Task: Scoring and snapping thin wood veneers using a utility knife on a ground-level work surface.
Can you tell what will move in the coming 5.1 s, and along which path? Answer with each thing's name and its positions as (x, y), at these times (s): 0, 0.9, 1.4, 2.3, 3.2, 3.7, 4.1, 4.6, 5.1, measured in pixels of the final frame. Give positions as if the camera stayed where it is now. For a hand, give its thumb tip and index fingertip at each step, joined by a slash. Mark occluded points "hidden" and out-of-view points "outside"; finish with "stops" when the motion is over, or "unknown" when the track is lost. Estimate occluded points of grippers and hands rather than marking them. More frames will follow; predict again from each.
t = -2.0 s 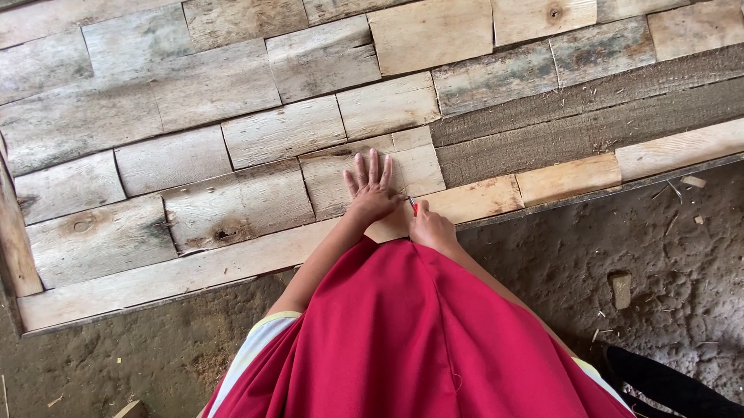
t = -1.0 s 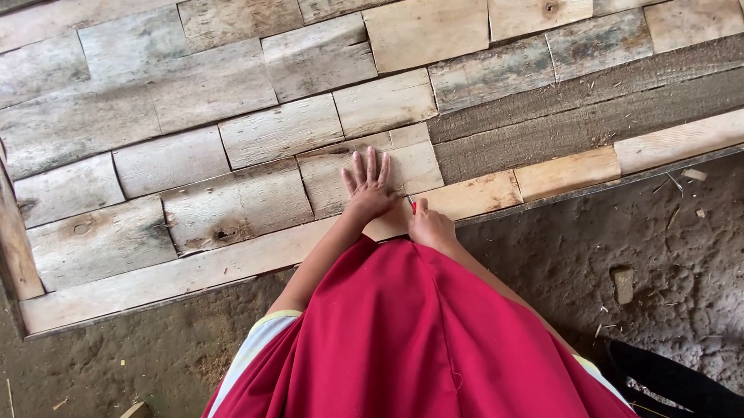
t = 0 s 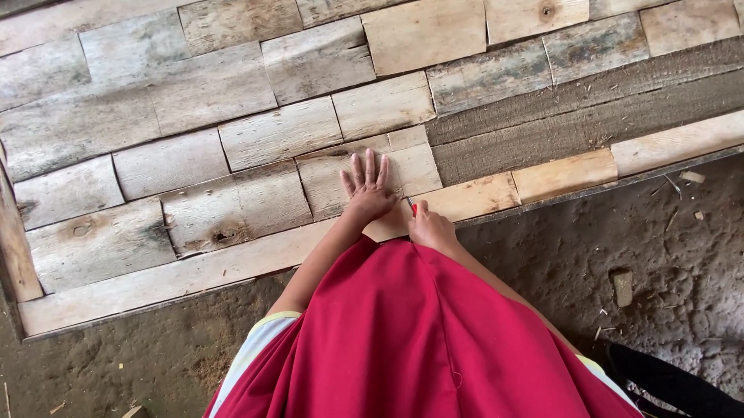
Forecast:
red utility knife: (414, 209) (412, 207) (442, 182) (430, 143) (407, 177) (400, 178) (400, 178) (414, 183) (438, 176)
squarish veneer offcut: (416, 170) (416, 170) (416, 170) (428, 181) (436, 170) stops
left hand: (397, 196)/(383, 158) (394, 200)/(382, 161) (396, 201)/(382, 162) (399, 207)/(385, 166) (395, 201)/(384, 162) (378, 193)/(362, 162) (380, 193)/(362, 161) (378, 192)/(371, 164) (380, 195)/(372, 164)
right hand: (412, 220)/(422, 215) (416, 217)/(421, 215) (434, 189)/(445, 185) (424, 155)/(431, 144) (400, 189)/(401, 169) (395, 195)/(393, 164) (393, 195)/(392, 162) (406, 200)/(412, 184) (425, 188)/(440, 176)

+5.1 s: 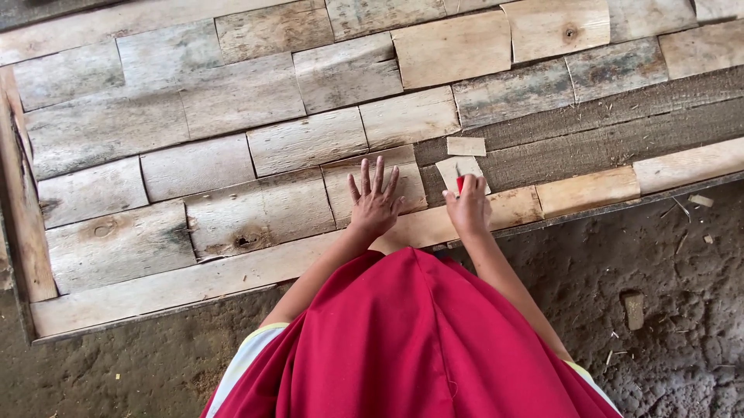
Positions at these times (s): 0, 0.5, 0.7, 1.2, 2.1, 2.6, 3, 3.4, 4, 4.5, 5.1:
red utility knife: (460, 182) (463, 180) (474, 170) (465, 165) (487, 187) (510, 200) (578, 205) (716, 208) outside outside outside
squarish veneer offcut: (458, 173) (450, 179) (450, 193) (466, 209) (465, 216) (507, 212) (650, 204) outside outside outside outside
small narrow veneer offcut: (466, 146) (466, 146) (466, 146) (484, 167) (491, 208) (532, 207) (650, 194) outside outside outside hidden
left hand: (403, 198)/(397, 169) (442, 184)/(432, 185) (428, 195)/(425, 192) (439, 205)/(442, 209) (446, 193)/(439, 184) (482, 199)/(469, 190) (568, 188)/(556, 183) (654, 191)/(646, 182) outside outside outside
right hand: (447, 194)/(462, 183) (445, 205)/(465, 178) (464, 179)/(475, 169) (466, 170)/(467, 160) (471, 200)/(473, 185) (488, 210)/(498, 193) (569, 205)/(579, 191) (701, 211)/(707, 196) outside outside outside

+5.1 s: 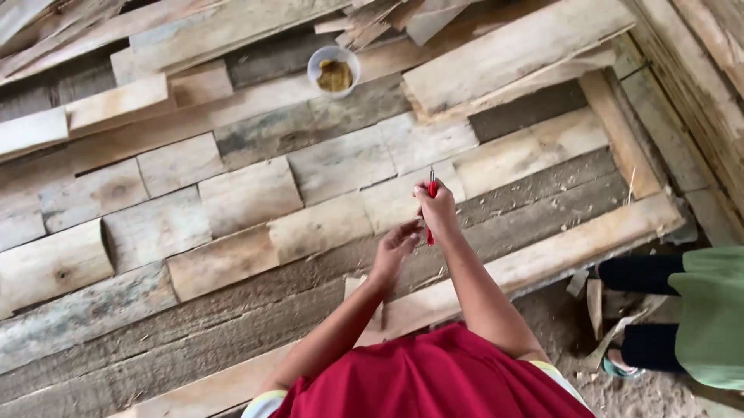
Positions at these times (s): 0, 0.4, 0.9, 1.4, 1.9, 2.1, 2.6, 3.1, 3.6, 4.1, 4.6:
red utility knife: (432, 190) (453, 169) (473, 153) (436, 191) (338, 161) (248, 200) (260, 211) (207, 219) (175, 227) (179, 224) (154, 228)
long pale veneer strip: (517, 52) (517, 52) (592, 43) (318, 71) (112, 199) (81, 250) (195, 280) (148, 293) (98, 292) (110, 281) (100, 280)
left hand: (417, 237)/(416, 218) (441, 220)/(443, 205) (417, 196)/(418, 191) (289, 155)/(319, 146) (222, 205)/(221, 199) (203, 240)/(203, 230) (231, 283)/(236, 278) (203, 300)/(219, 303) (159, 316)/(168, 325) (155, 303)/(138, 275) (152, 303)/(134, 274)
right hand: (418, 190)/(417, 189) (438, 157)/(438, 163) (455, 142)/(459, 150) (417, 195)/(422, 190) (325, 165)/(320, 151) (230, 206)/(231, 184) (252, 221)/(259, 203) (203, 231)/(214, 225) (171, 241)/(186, 236) (174, 236)/(188, 231) (153, 238)/(160, 225)

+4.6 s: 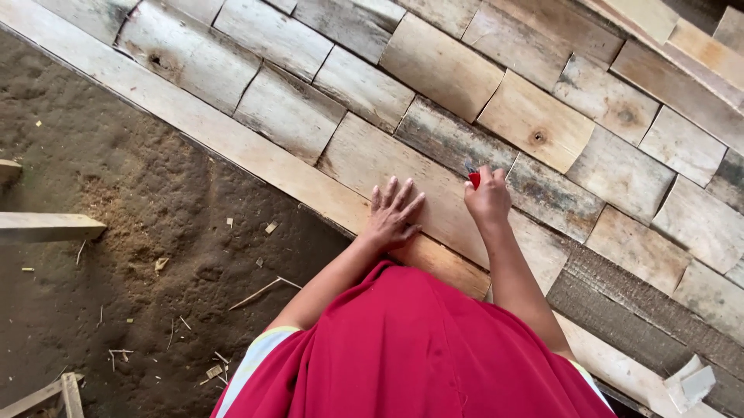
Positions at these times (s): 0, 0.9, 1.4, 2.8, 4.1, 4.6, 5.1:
red utility knife: (474, 178) (467, 221) (467, 232) (454, 198) (456, 206) (453, 216) (449, 227)
long pale veneer strip: (439, 203) (473, 229) (471, 208) stops
left hand: (420, 230)/(423, 196) (427, 223)/(434, 183) (420, 217)/(425, 177) (420, 234)/(436, 196) (428, 235)/(441, 196) (429, 235)/(443, 196) (433, 232)/(445, 191)
right hand: (468, 185)/(479, 178) (452, 229)/(471, 208) (466, 242)/(470, 237) (449, 196)/(456, 201) (452, 203)/(457, 207) (450, 216)/(454, 220) (445, 230)/(449, 234)

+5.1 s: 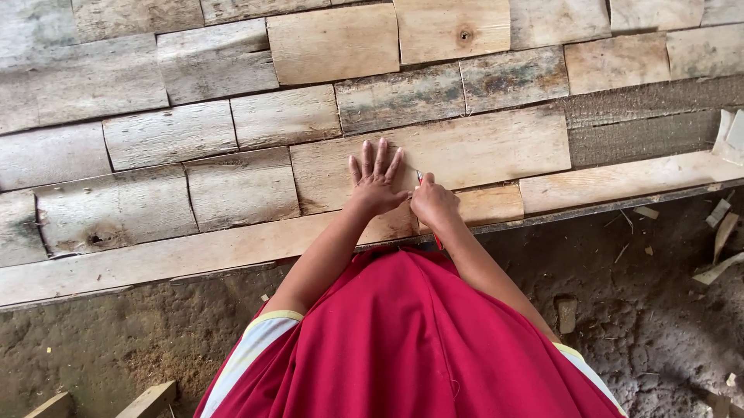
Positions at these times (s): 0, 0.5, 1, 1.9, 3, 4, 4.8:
red utility knife: (421, 183) (422, 198) (426, 187) (411, 147) (410, 154) (402, 153) (406, 167)
left hand: (408, 196)/(399, 151) (407, 193)/(396, 148) (403, 192)/(393, 149) (402, 197)/(395, 153) (399, 195)/(393, 153) (392, 193)/(387, 151) (391, 190)/(388, 149)
right hand: (418, 189)/(424, 190) (421, 205)/(427, 206) (423, 190)/(429, 191) (404, 147)/(415, 147) (404, 157)/(413, 158) (399, 157)/(406, 158) (404, 174)/(411, 174)

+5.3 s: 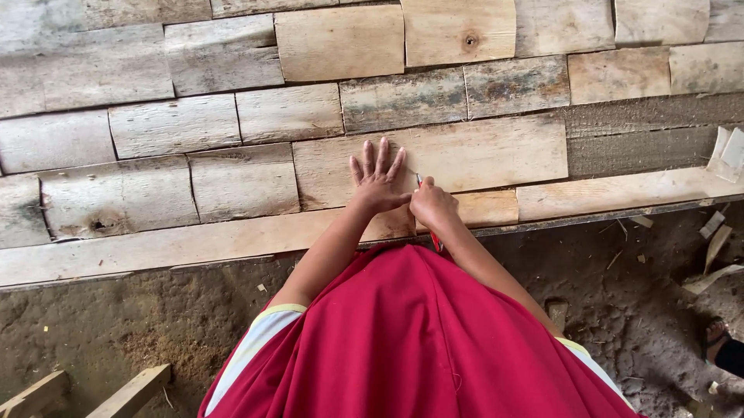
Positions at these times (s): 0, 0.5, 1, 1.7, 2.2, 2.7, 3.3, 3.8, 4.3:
red utility knife: (420, 185) (420, 192) (419, 201) (415, 170) (411, 161) (412, 165) (418, 187) (420, 199) (420, 199)
right hand: (418, 192)/(425, 193) (421, 200)/(426, 200) (419, 208)/(425, 210) (412, 175)/(420, 176) (405, 164)/(415, 165) (411, 170)/(418, 170) (417, 196)/(424, 195) (418, 208)/(426, 208) (419, 209)/(427, 210)

